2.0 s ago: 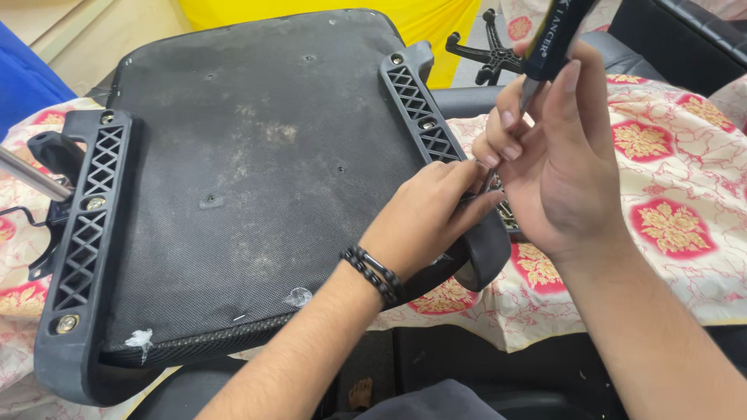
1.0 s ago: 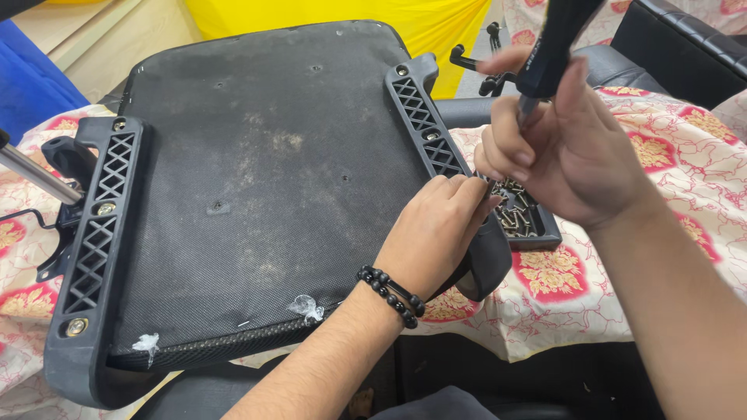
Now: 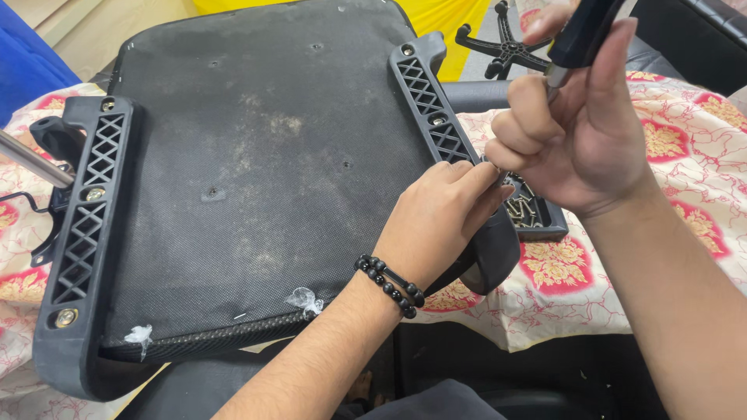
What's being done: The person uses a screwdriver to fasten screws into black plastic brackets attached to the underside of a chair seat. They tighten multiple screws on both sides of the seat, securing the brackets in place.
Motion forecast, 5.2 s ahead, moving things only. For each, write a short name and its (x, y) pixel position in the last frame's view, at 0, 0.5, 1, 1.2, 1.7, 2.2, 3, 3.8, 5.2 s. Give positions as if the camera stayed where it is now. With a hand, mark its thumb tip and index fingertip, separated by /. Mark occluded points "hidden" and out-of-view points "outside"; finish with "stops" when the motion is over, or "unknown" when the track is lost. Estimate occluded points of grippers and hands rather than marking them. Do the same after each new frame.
black-handled screwdriver: (554, 82) (557, 95) (559, 86) (551, 85) (525, 98) (468, 112) (76, 163) outside outside
left hand: (510, 194)/(488, 189) (508, 209)/(493, 204) (504, 200)/(490, 193) (505, 206)/(485, 203) (498, 205)/(486, 196) (452, 220)/(439, 177) (114, 294)/(96, 266) (116, 319)/(114, 300) (135, 271)/(165, 254)
right hand: (634, 32)/(539, 57) (611, 63)/(547, 85) (643, 30)/(524, 41) (625, 27)/(531, 73) (578, 55)/(500, 63) (509, 45)/(431, 60) (82, 140)/(82, 146) outside outside

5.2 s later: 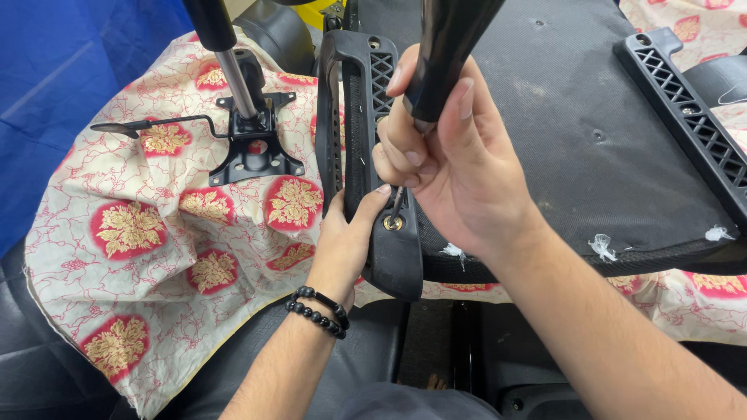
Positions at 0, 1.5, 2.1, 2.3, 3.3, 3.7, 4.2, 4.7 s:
black-handled screwdriver: (421, 128) (429, 32) outside outside (419, 8) (448, 0) outside outside
left hand: (381, 189)/(359, 188) (386, 122)/(369, 96) (381, 119)/(381, 109) (390, 122)/(385, 113) (380, 121)/(382, 110) (403, 114)/(389, 101) (400, 108)/(393, 98) (401, 99)/(393, 92)
right hand: (475, 89)/(406, 103) outside outside outside outside outside outside (407, 20)/(396, 32)

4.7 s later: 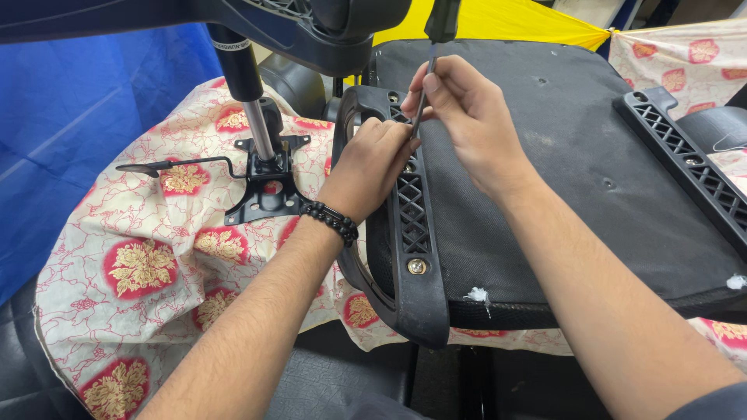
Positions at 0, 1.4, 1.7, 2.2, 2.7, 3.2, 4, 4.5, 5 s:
black-handled screwdriver: (433, 54) (423, 49) (431, 52) (431, 55) (436, 50) (433, 51) (417, 63) (436, 67) (532, 67)
left hand: (416, 146)/(408, 139) (421, 132)/(410, 132) (421, 139)/(411, 133) (419, 138)/(411, 145) (424, 136)/(411, 135) (429, 129)/(413, 127) (421, 135)/(414, 139) (429, 135)/(413, 148) (418, 155)/(387, 117)
right hand: (425, 79)/(413, 88) (461, 55)/(429, 23) (457, 34)/(428, 23) (442, 42)/(431, 14) (463, 30)/(433, 35) (457, 30)/(428, 36) (423, 38)/(403, 35) (433, 37)/(443, 10) (550, 28)/(534, 52)

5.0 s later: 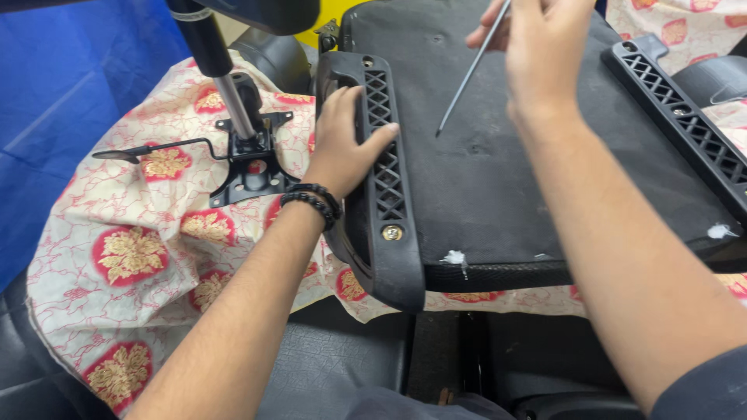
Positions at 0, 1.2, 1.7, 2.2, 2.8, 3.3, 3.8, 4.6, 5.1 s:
black-handled screwdriver: (500, 18) (544, 91) stops
small metal screw: hidden hidden hidden hidden hidden hidden (650, 142) (370, 16) (363, 55)
left hand: (393, 124)/(358, 86) (480, 119)/(456, 87) (560, 106)/(531, 85) (552, 103)/(519, 82) (553, 105)/(524, 78) (551, 109)/(524, 82) (536, 93)/(510, 71) (357, 38)/(366, 68) (352, 51)/(370, 73)
right hand: outside/(502, 2) (651, 97)/(638, 93) (638, 196)/(634, 185) (624, 196)/(625, 184) (633, 191)/(629, 187) (625, 191)/(633, 190) (664, 138)/(655, 136) (382, 13)/(376, 9) (369, 44)/(365, 40)

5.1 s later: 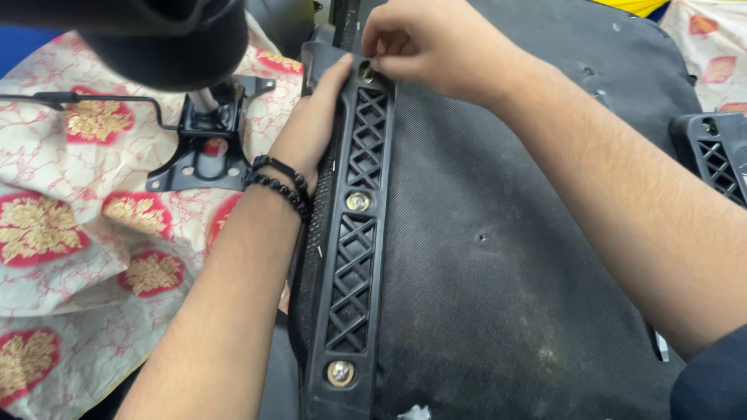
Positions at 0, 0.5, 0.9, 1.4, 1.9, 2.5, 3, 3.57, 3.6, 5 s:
black-handled screwdriver: (619, 181) (619, 181) (619, 181) (619, 181) (619, 181) (619, 181) (645, 211) (582, 18) (578, 16) outside
left hand: (350, 64)/(376, 94) (358, 73)/(379, 99) (355, 71)/(381, 94) (354, 69)/(380, 94) (355, 67)/(378, 92) (360, 67)/(379, 96) (363, 66)/(384, 101) (360, 53)/(384, 98) (360, 54)/(384, 97) (366, 58)/(375, 93)
right hand: (381, 58)/(377, 50) (384, 79)/(386, 71) (374, 72)/(380, 64) (372, 64)/(395, 60) (379, 71)/(389, 54) (426, 37)/(434, 42) (601, 164)/(636, 156) outside outside outside

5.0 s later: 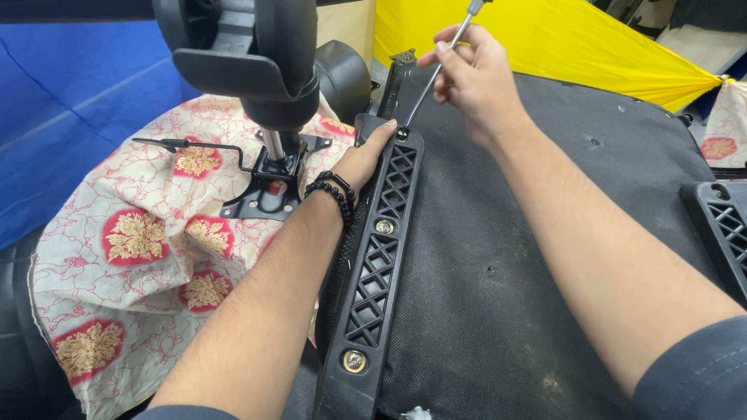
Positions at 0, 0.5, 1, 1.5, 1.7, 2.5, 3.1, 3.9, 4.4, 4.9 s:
black-handled screwdriver: (469, 16) (445, 20) (468, 29) (438, 26) (451, 28) (466, 37) (453, 37) (436, 30) (442, 34) (444, 40)
right hand: (442, 45)/(447, 31) (409, 76)/(424, 79) (418, 87)/(427, 85) (405, 91)/(416, 87) (406, 90)/(419, 90) (426, 88)/(425, 95) (415, 95)/(422, 93) (407, 87)/(411, 86) (418, 89)/(420, 88) (413, 87)/(419, 89)

